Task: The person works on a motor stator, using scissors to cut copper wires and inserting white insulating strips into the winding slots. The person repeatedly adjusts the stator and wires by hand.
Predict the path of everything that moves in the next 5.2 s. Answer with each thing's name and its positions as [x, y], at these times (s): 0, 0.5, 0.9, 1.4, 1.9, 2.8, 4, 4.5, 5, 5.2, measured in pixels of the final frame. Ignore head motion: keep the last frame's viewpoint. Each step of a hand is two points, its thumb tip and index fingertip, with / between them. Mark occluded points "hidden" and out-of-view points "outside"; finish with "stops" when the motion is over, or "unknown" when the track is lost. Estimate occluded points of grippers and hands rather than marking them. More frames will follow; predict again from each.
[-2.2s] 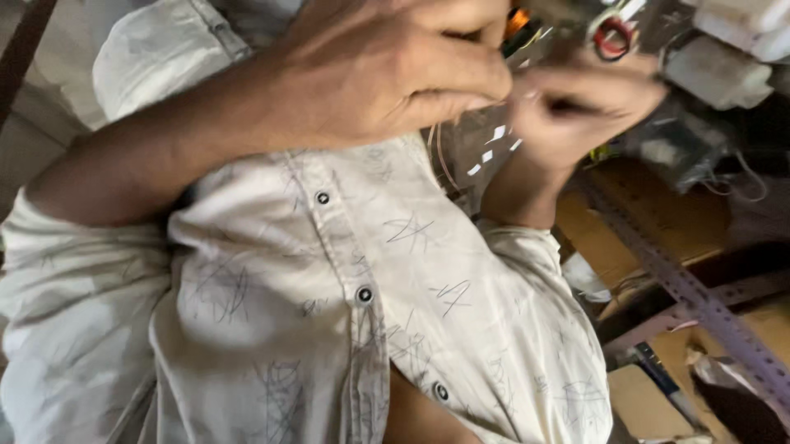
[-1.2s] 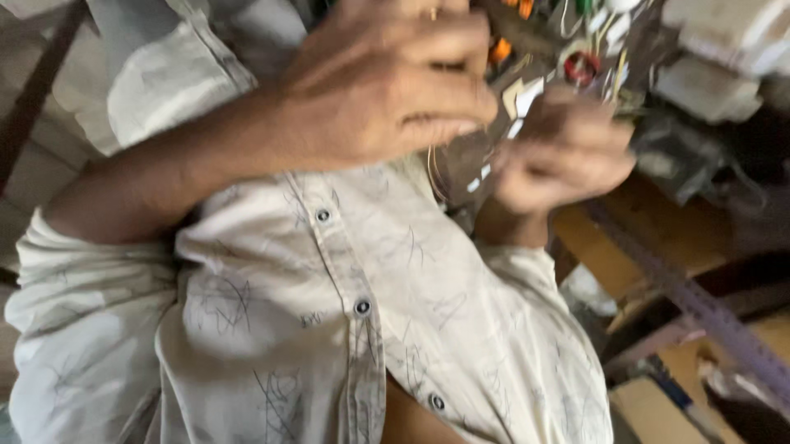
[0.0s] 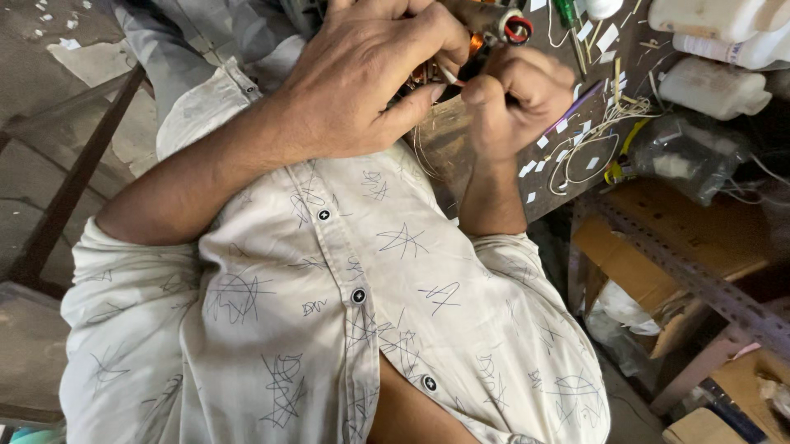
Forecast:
motor stator with copper windings and lead wires: [432, 19] [415, 27] [399, 11] outside [419, 7] [413, 10] [428, 39] [430, 47] [433, 52] [429, 60]
left hand: [431, 93]/[443, 60] [363, 115]/outside [366, 84]/[383, 13] [415, 77]/[429, 72] [403, 98]/[425, 88] [424, 56]/[430, 46] [427, 74]/[443, 73] [423, 75]/[447, 67] [419, 79]/[434, 66] [411, 84]/[428, 80]
right hand: [482, 72]/[487, 97] [498, 149]/[509, 49] [440, 88]/[449, 75] [450, 60]/[463, 66] [435, 72]/[447, 73] [425, 73]/[437, 61] [441, 77]/[449, 83] [443, 60]/[438, 60] [419, 95]/[422, 97] [447, 79]/[460, 80]

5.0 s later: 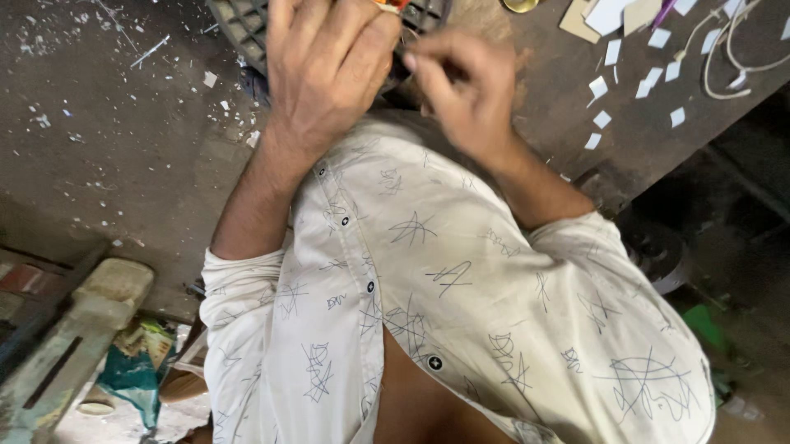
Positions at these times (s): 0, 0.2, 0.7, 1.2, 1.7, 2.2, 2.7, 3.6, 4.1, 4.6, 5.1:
motor stator with copper windings and lead wires: [385, 4] [379, 16] outside outside [367, 17] outside outside outside outside outside outside
left hand: [390, 40]/[389, 19] [377, 51]/[388, 37] [380, 60]/[392, 41] [383, 64]/[394, 48] [387, 66]/[394, 52] [391, 80]/[394, 69] [391, 86]/[387, 73] [426, 37]/[426, 3] [373, 0]/outside outside [314, 110]/[294, 93]
right hand: [411, 55]/[416, 55] [420, 21]/[426, 15] [419, 40]/[423, 32] [445, 2]/[450, 4] [427, 56]/[429, 47] [439, 66]/[442, 68] [425, 77]/[432, 72] [452, 21]/outside outside outside [443, 48]/[445, 63]

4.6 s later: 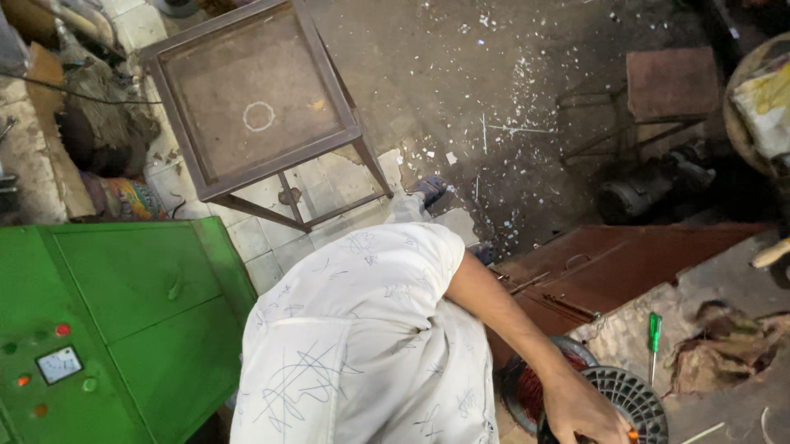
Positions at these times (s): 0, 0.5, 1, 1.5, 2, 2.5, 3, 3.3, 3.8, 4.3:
motor stator with copper windings and lead wires: [623, 435] outside [569, 443] [570, 443] outside outside outside outside outside outside
left hand: outside [537, 421]/[561, 432] [522, 433]/[582, 432] [523, 434]/outside [528, 439]/outside [542, 433]/outside [542, 441]/outside stops
right hand: [608, 401]/[614, 405] outside outside outside outside outside/[473, 443] outside outside outside outside

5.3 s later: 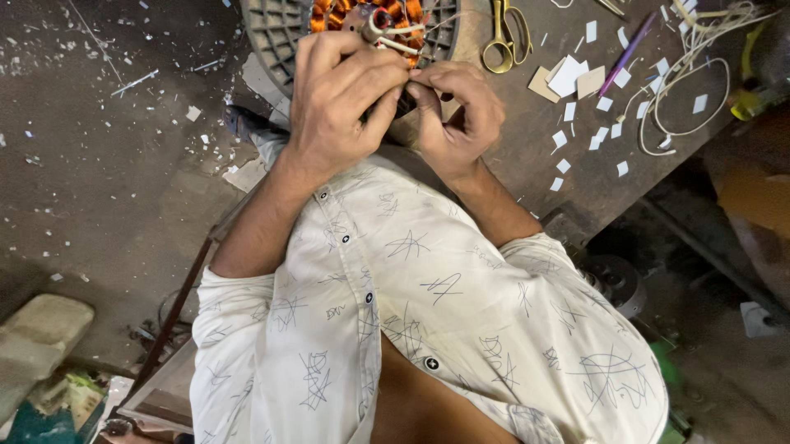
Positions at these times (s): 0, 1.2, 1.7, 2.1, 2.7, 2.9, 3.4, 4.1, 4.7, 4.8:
motor stator with copper windings and lead wires: [365, 22] [357, 31] [357, 34] [355, 33] [353, 32] [354, 35] [349, 37] [348, 28] stops
left hand: [395, 89]/[402, 75] [388, 86]/[397, 70] [389, 91]/[395, 70] [387, 81]/[398, 71] [387, 85]/[396, 67] [388, 83]/[395, 68] [387, 88]/[396, 69] [379, 85]/[391, 75] [370, 106]/[387, 95] [367, 109]/[385, 98]
right hand: [415, 77]/[437, 79] [413, 95]/[422, 82] [414, 86]/[425, 87] [422, 69]/[429, 70] [416, 54]/[416, 61] [413, 53]/[417, 64] [421, 73]/[423, 70] [416, 63]/[426, 73] [422, 80]/[424, 83] [417, 91]/[419, 96]

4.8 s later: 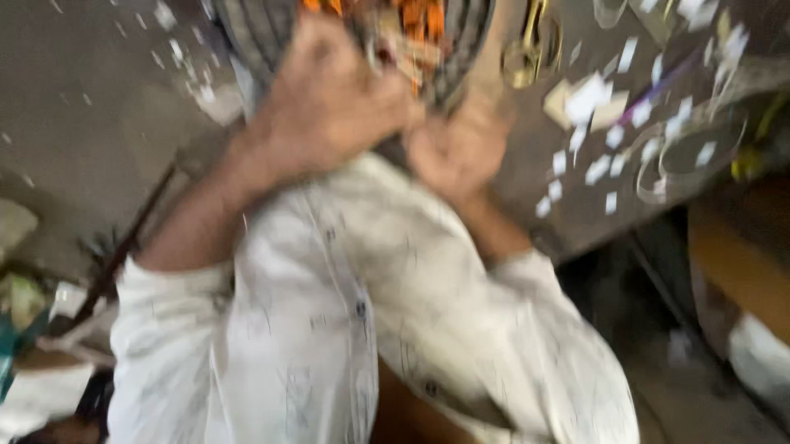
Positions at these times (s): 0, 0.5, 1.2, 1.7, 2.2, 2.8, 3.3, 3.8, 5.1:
motor stator with copper windings and lead wires: [377, 22] [367, 4] [368, 2] [374, 21] [378, 16] [377, 29] [376, 10] [378, 6] [378, 13]
left hand: [384, 119]/[406, 111] [382, 113]/[398, 113] [384, 114]/[400, 116] [390, 107]/[411, 106] [386, 100]/[394, 104] [386, 63]/[397, 51] [412, 84]/[432, 60] [411, 101]/[419, 94] [422, 102]/[434, 87]
right hand: [441, 104]/[442, 111] [443, 105]/[446, 109] [423, 121]/[431, 116] [422, 146]/[450, 126] [419, 96]/[430, 89] [422, 95]/[434, 84] [415, 118]/[420, 104] [429, 96]/[444, 94] [455, 118]/[463, 120]

